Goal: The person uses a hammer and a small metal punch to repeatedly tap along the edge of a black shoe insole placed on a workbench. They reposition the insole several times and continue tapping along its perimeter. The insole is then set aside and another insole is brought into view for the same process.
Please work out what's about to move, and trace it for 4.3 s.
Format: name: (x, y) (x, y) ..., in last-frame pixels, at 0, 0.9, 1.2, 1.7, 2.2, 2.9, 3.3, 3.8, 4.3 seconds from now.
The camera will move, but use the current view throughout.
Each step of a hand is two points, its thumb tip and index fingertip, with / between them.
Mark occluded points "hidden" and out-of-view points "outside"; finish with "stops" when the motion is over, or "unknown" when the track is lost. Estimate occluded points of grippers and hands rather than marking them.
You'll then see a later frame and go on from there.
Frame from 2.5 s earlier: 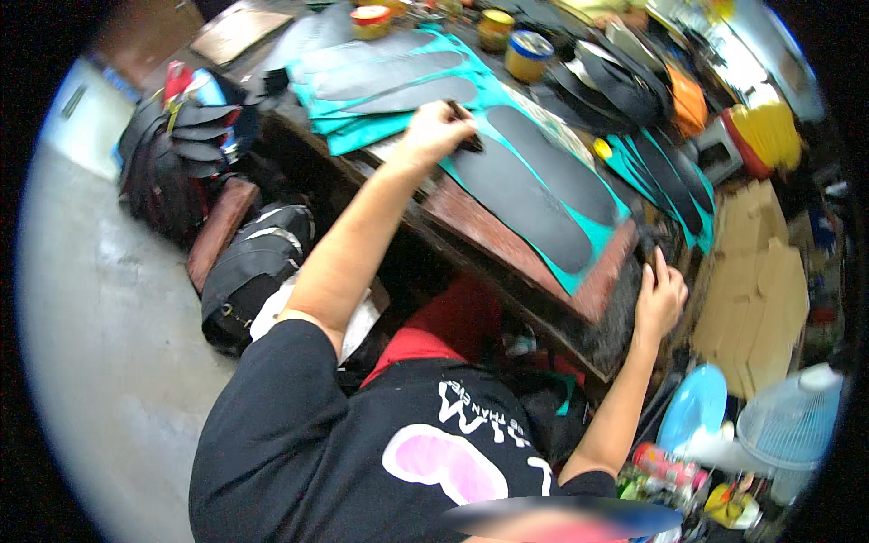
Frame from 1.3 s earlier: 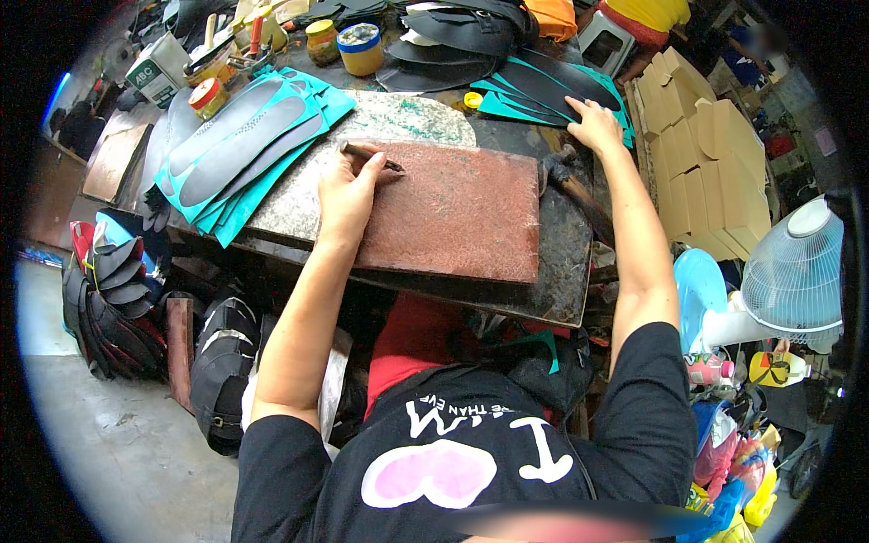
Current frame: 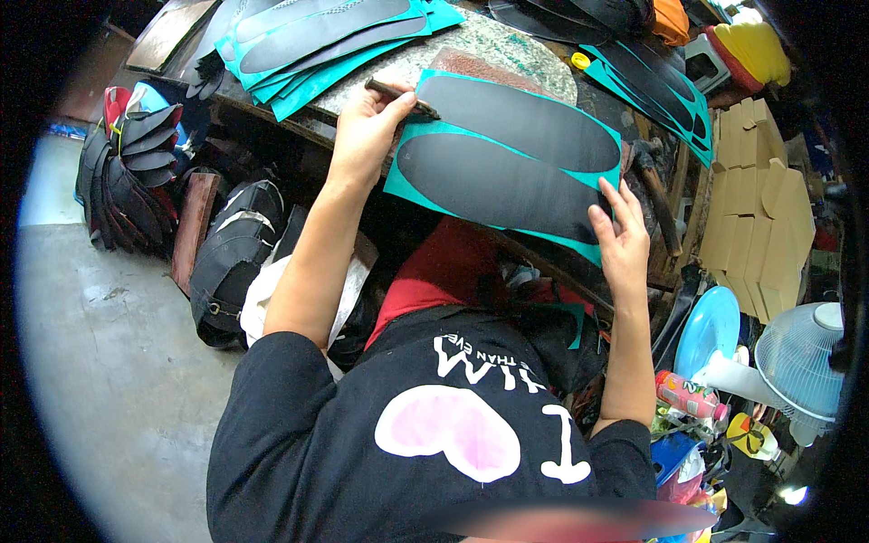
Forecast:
small metal punch: (402, 99) (440, 59) (488, 27) (583, 45) (448, 21) (459, 62) (461, 52) (420, 55) (422, 57)
left hand: (414, 96)/(415, 93) (451, 56)/(448, 54) (503, 31)/(498, 27) (588, 55)/(585, 47) (466, 20)/(467, 19) (470, 60)/(467, 61) (474, 47)/(470, 49) (431, 48)/(431, 50) (431, 52)/(431, 51)
right hand: (587, 211)/(604, 181) (549, 221)/(569, 180) (554, 213)/(573, 178) (550, 213)/(570, 177) (590, 195)/(595, 168) (639, 103)/(638, 84) (580, 164)/(586, 125) (579, 174)/(599, 140) (608, 165)/(614, 136)

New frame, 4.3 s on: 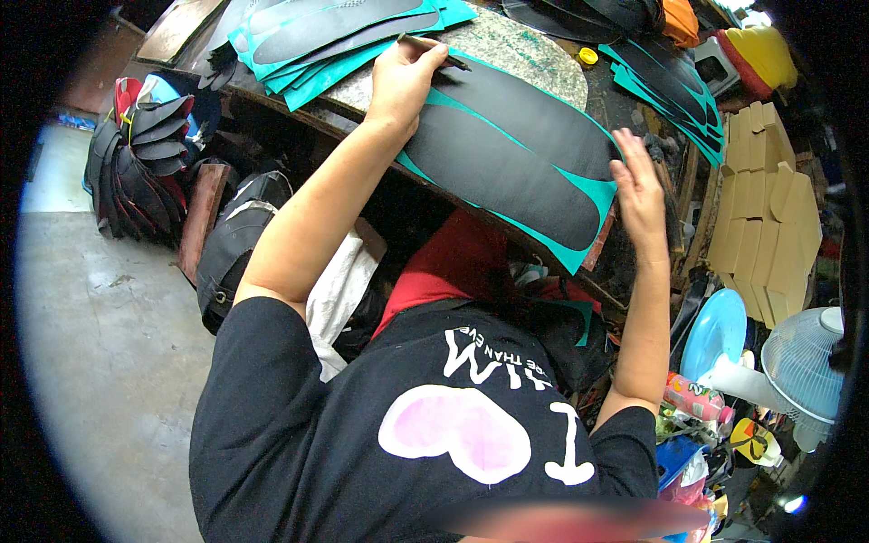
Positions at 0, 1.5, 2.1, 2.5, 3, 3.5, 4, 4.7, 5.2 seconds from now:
hammer with wooden handle: (665, 174) (622, 84) (644, 82) (623, 96) (618, 99) (620, 102) (656, 95) (621, 146) (620, 145)
small metal punch: (434, 52) (488, 51) (496, 55) (508, 57) (541, 66) (553, 80) (560, 80) (483, 52) (476, 52)
left hand: (444, 46)/(443, 46) (499, 52)/(492, 49) (506, 53)/(503, 53) (524, 62)/(520, 56) (537, 73)/(533, 65) (554, 81)/(546, 73) (562, 88)/(554, 78) (497, 51)/(493, 48) (487, 49)/(483, 47)
right hand: (617, 163)/(624, 133) (629, 117)/(642, 90) (646, 113)/(658, 88) (623, 124)/(636, 98) (622, 123)/(638, 94) (637, 131)/(650, 100) (657, 138)/(677, 108) (624, 173)/(636, 155) (625, 175)/(635, 160)

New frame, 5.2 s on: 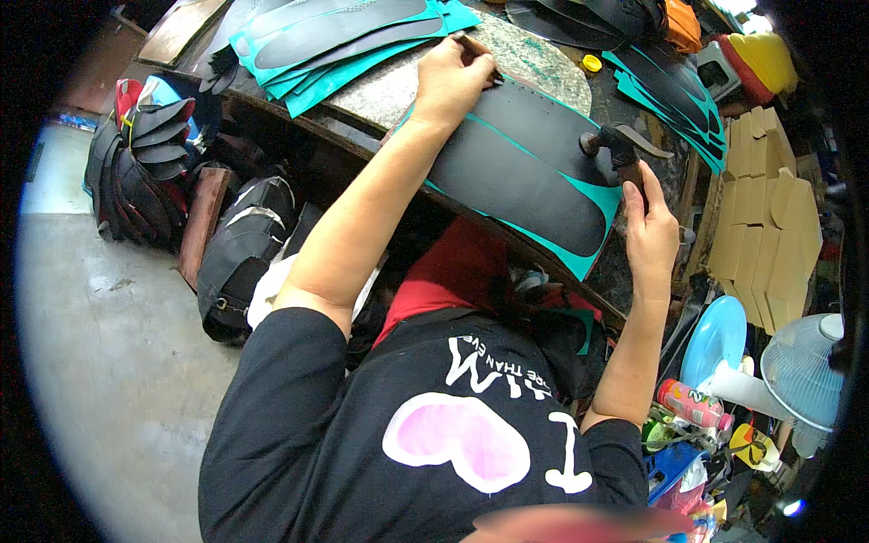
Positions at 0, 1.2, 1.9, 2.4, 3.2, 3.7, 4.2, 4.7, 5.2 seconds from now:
hammer with wooden handle: (623, 155) (696, 88) (658, 92) (677, 99) (620, 138) (625, 117) (607, 97) (605, 96) (674, 85)
small metal punch: (479, 58) (502, 62) (538, 74) (539, 73) (492, 36) (487, 59) (494, 60) (539, 74) (542, 75)
left hand: (490, 55)/(487, 54) (513, 68)/(508, 61) (538, 85)/(528, 78) (543, 84)/(536, 75) (512, 39)/(507, 35) (500, 62)/(495, 58) (508, 63)/(501, 58) (534, 81)/(524, 73) (540, 83)/(535, 74)
right hand: (628, 184)/(638, 168) (683, 131)/(701, 94) (644, 137)/(662, 106) (654, 147)/(673, 114) (624, 160)/(637, 141) (631, 150)/(642, 129) (611, 122)/(621, 99) (624, 123)/(639, 96) (659, 136)/(674, 102)

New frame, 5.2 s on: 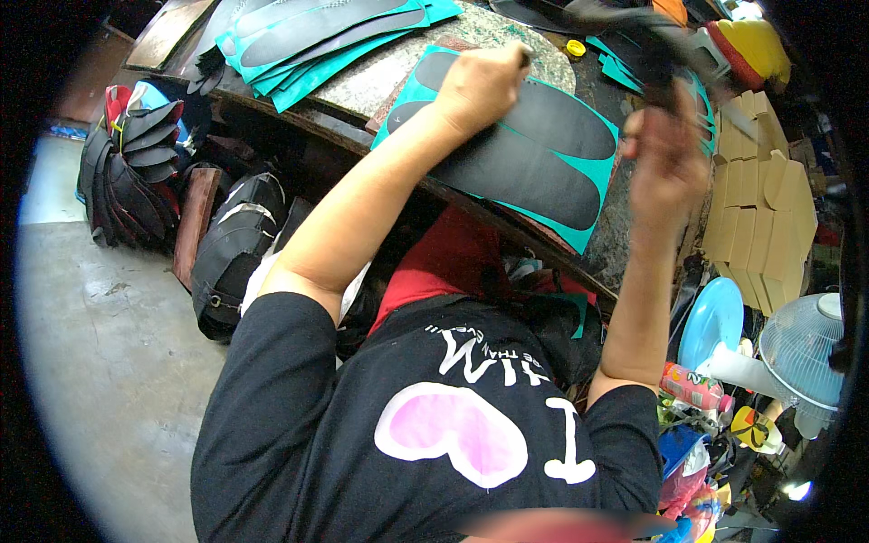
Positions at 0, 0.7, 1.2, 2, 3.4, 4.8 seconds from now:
hammer with wooden handle: (654, 61) (604, 85) (609, 80) (676, 63) (689, 70) (687, 67)
small metal punch: (524, 60) (510, 56) (474, 46) (512, 51) (501, 45) (497, 44)
left hand: (522, 68)/(517, 59) (519, 55)/(511, 48) (488, 49)/(481, 46) (515, 63)/(508, 53) (511, 58)/(499, 49) (513, 58)/(502, 49)
right hand: (642, 111)/(655, 78) (609, 116)/(619, 95) (620, 111)/(626, 89) (647, 106)/(662, 74) (655, 105)/(679, 67) (663, 108)/(671, 73)

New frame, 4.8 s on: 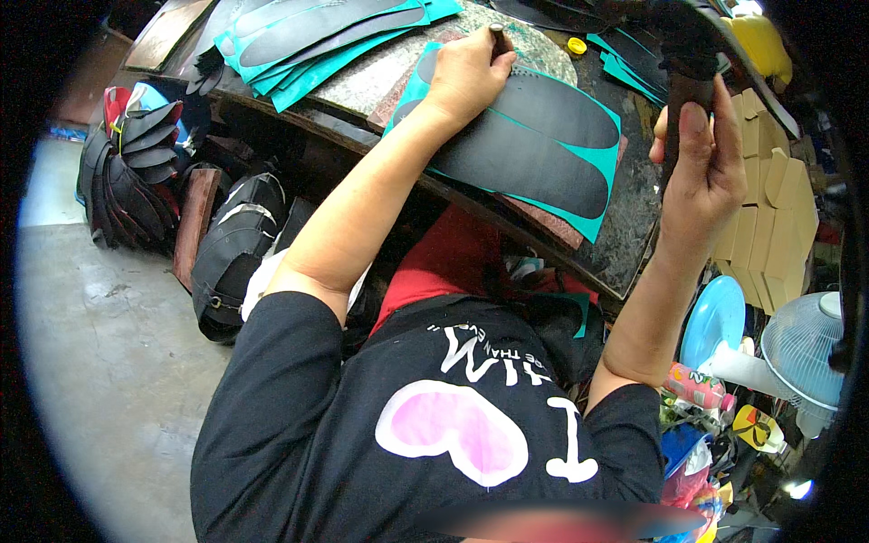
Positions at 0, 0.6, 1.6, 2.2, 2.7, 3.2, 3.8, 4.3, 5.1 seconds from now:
teal sheet with two black insoles: (511, 128) (516, 131) (473, 80) (479, 75) (488, 79) stops
hammer with wooden handle: (690, 65) (649, 161) (653, 178) (654, 172) (682, 64) (611, 79) (644, 76) (686, 95) (615, 112)
small metal punch: (498, 42) (444, 29) (394, 51) (467, 50) (495, 49) (480, 50) (485, 51) (508, 58) (537, 71)
left hand: (514, 57)/(503, 47) (463, 27)/(456, 28) (405, 43)/(403, 41) (479, 49)/(477, 50) (502, 60)/(495, 50) (493, 54)/(487, 51) (494, 50)/(493, 49) (519, 69)/(512, 58) (536, 80)/(532, 73)
right hand: (667, 106)/(674, 71) (652, 183)/(664, 167) (544, 134)/(557, 114) (648, 186)/(669, 171) (666, 110)/(672, 77) (622, 112)/(632, 89) (648, 119)/(657, 90) (660, 136)/(673, 110) (614, 140)/(629, 118)

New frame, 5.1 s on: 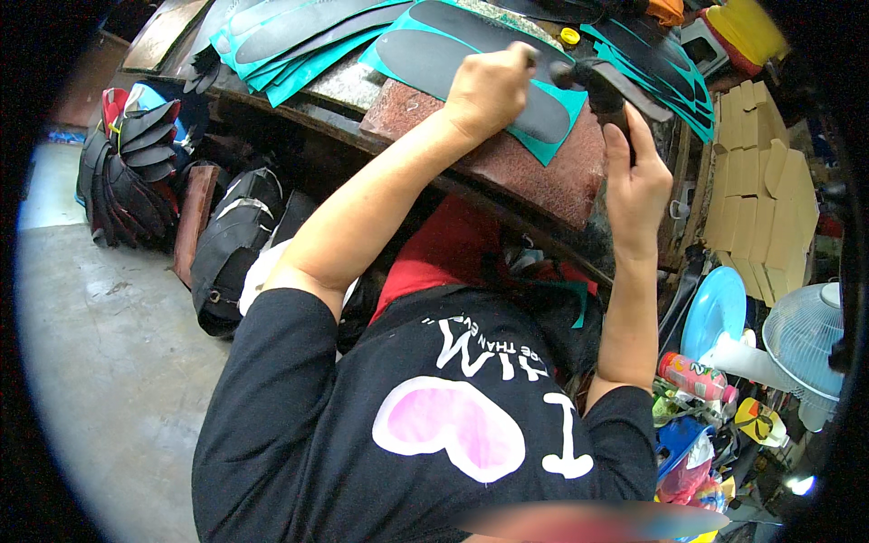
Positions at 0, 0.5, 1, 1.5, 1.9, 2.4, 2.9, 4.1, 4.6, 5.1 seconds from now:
hammer with wooden handle: (607, 98) (612, 92) (596, 123) (598, 119) (598, 119) (598, 120) (666, 25) (633, 53) (621, 73) (612, 81)
small metal punch: (530, 60) (543, 70) (448, 25) (514, 56) (479, 40) (455, 34) (461, 35) (476, 37) (479, 40) (483, 42)
left hand: (528, 70)/(524, 62) (539, 78)/(533, 66) (462, 26)/(460, 25) (518, 49)/(520, 52) (488, 41)/(487, 40) (470, 32)/(466, 30) (477, 39)/(470, 35) (489, 40)/(482, 38) (490, 37)/(487, 39) (502, 41)/(497, 41)
right hand: (607, 126)/(622, 104) (630, 128)/(644, 101) (600, 146)/(611, 130) (605, 141)/(612, 126) (604, 141)/(612, 126) (604, 142)/(612, 129) (650, 71)/(658, 37) (639, 88)/(648, 59) (628, 103)/(636, 88) (616, 108)/(630, 89)

